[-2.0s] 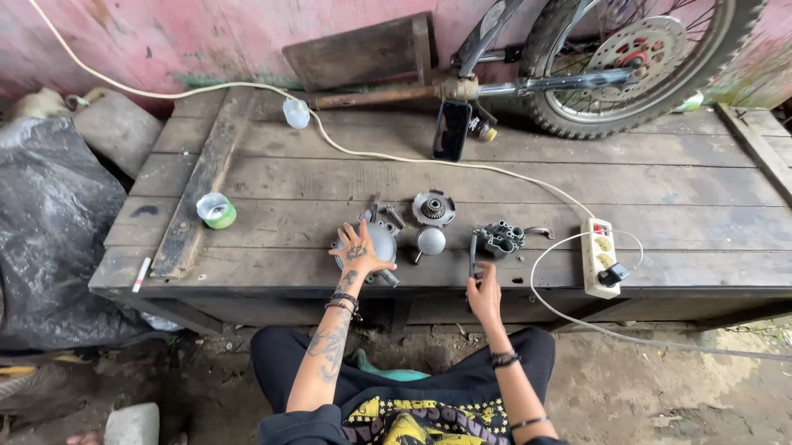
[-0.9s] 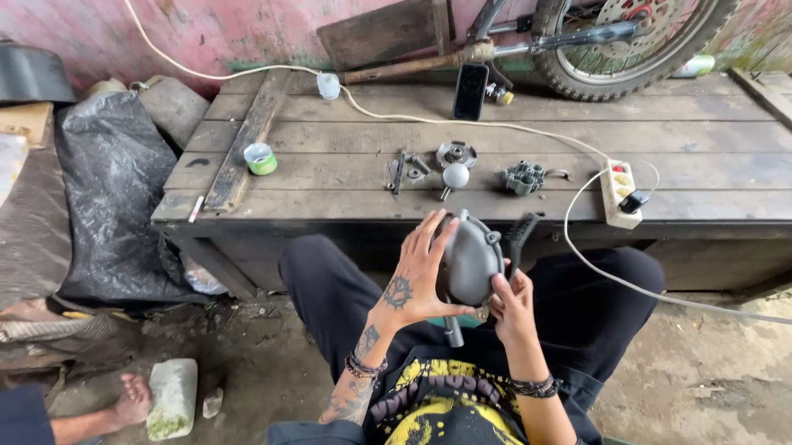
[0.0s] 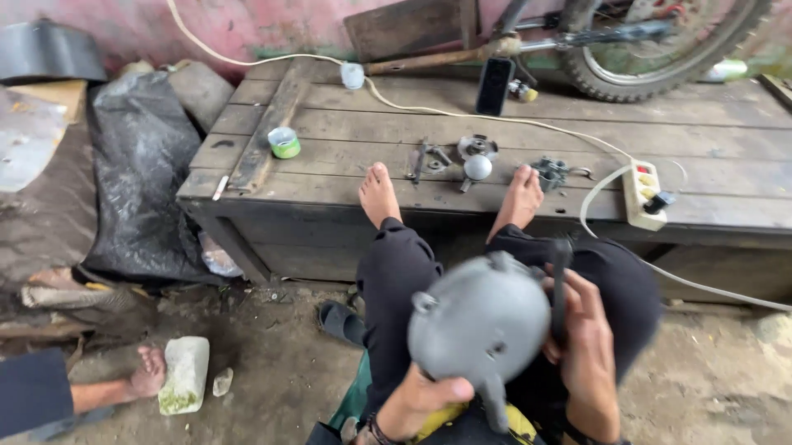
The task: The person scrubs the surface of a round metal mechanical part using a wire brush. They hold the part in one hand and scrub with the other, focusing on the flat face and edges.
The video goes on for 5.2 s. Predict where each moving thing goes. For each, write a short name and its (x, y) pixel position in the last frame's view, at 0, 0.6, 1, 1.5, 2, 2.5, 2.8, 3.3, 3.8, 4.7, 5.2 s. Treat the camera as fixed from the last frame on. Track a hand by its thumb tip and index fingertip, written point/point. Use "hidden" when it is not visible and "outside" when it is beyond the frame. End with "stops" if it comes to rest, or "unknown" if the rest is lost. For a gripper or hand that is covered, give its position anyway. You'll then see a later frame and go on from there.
round gray metal engine cover: (479, 321) (471, 323) (454, 293) (460, 287) (476, 271) (477, 270) (480, 283) (480, 288) stops
dark-handled wire brush: (559, 290) (558, 302) (527, 299) (576, 257) (629, 268) (620, 260) (600, 283) (605, 282) (598, 290) (602, 294) (606, 291)
left hand: (467, 388)/(465, 329) (466, 386)/(467, 319) (428, 340)/(421, 291) (388, 292)/(441, 262) (401, 264)/(457, 245) (400, 257)/(455, 235) (405, 284)/(459, 260) (407, 283)/(459, 263) stops
right hand: (581, 305)/(555, 268) (575, 309)/(569, 289) (547, 314)/(534, 288) (582, 269)/(601, 208) (630, 260)/(620, 230) (628, 265)/(588, 257) (591, 277)/(588, 279) (605, 285)/(586, 280) (596, 293)/(576, 289) (595, 293)/(581, 295) (601, 289)/(587, 294)

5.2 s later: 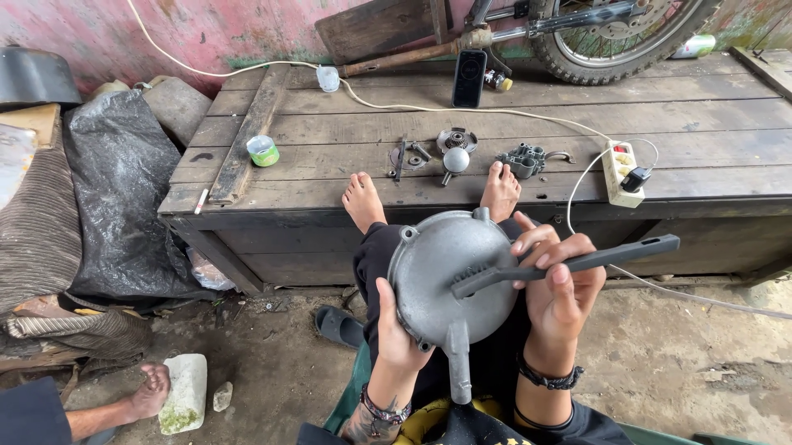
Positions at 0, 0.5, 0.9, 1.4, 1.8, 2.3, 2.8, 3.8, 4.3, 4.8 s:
right hand: (557, 263)/(546, 269) (564, 262)/(550, 260) (552, 263)/(535, 255) (566, 261)/(541, 263) (561, 264)/(533, 266) (567, 264)/(537, 264) (562, 265)/(536, 268) (564, 265)/(536, 267) (560, 266)/(533, 261) (560, 267)/(537, 259)

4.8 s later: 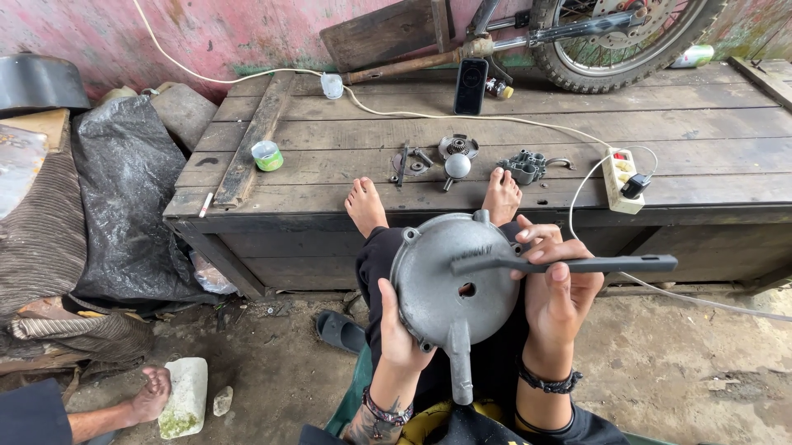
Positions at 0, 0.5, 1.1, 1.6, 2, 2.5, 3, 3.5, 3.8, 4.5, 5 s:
left hand: (380, 281)/(436, 252) (380, 283)/(435, 253) (381, 282)/(435, 253) (380, 281)/(434, 253) (381, 281)/(436, 252) (381, 282)/(436, 252) (381, 282)/(438, 253) (381, 285)/(436, 254) (404, 301)/(433, 262) (415, 307)/(431, 262) (388, 286)/(439, 258)

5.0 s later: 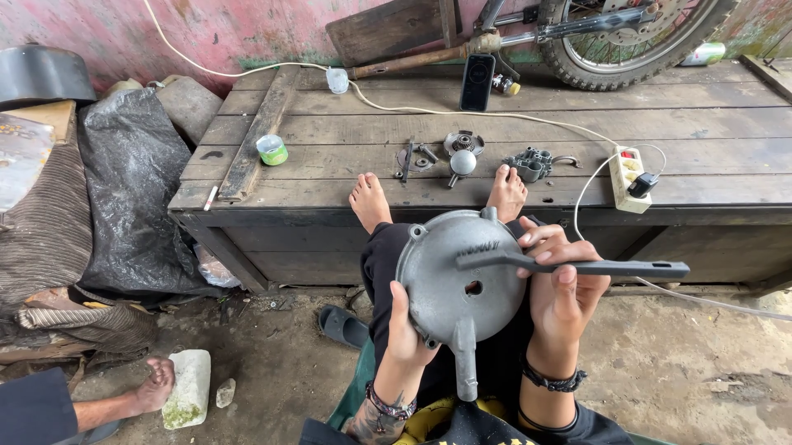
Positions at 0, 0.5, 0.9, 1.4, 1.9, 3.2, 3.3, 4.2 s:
left hand: (393, 283)/(444, 254) (388, 279)/(442, 251) (386, 279)/(440, 249) (387, 279)/(441, 249) (382, 272)/(440, 249) stops

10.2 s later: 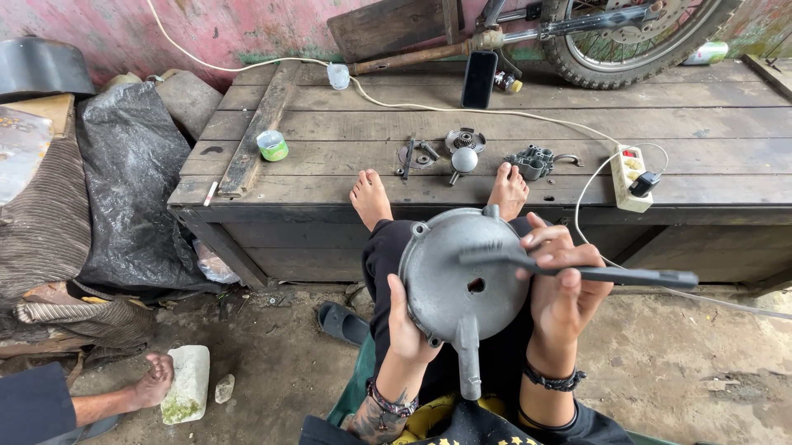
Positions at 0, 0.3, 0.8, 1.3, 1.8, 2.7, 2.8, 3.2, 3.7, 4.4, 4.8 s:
round gray metal engine cover: (464, 276) (464, 276) (466, 276) (466, 276) (466, 277) (443, 288) (432, 286) (411, 277) (427, 294) (457, 298) (450, 300)
dark-handled wire brush: (575, 271) (574, 270) (570, 259) (573, 263) (575, 270) (464, 162) (385, 143) (350, 180) (404, 181) (409, 203) (408, 194)
left hand: (382, 267)/(445, 245) (382, 265)/(447, 243) (382, 264)/(449, 245) (381, 264)/(450, 246) (380, 263)/(450, 245) (368, 289)/(418, 260) (374, 301)/(409, 269) (335, 274)/(379, 243) (349, 294)/(408, 266) (384, 293)/(426, 268) (375, 298)/(419, 269)
right hand: (572, 277)/(538, 266) (571, 273)/(537, 265) (554, 262)/(535, 249) (557, 265)/(536, 254) (563, 273)/(540, 264) (452, 169)/(435, 182) (369, 153)/(375, 178) (340, 181)/(320, 168) (393, 184)/(374, 127) (400, 221)/(377, 176) (402, 213)/(386, 172)

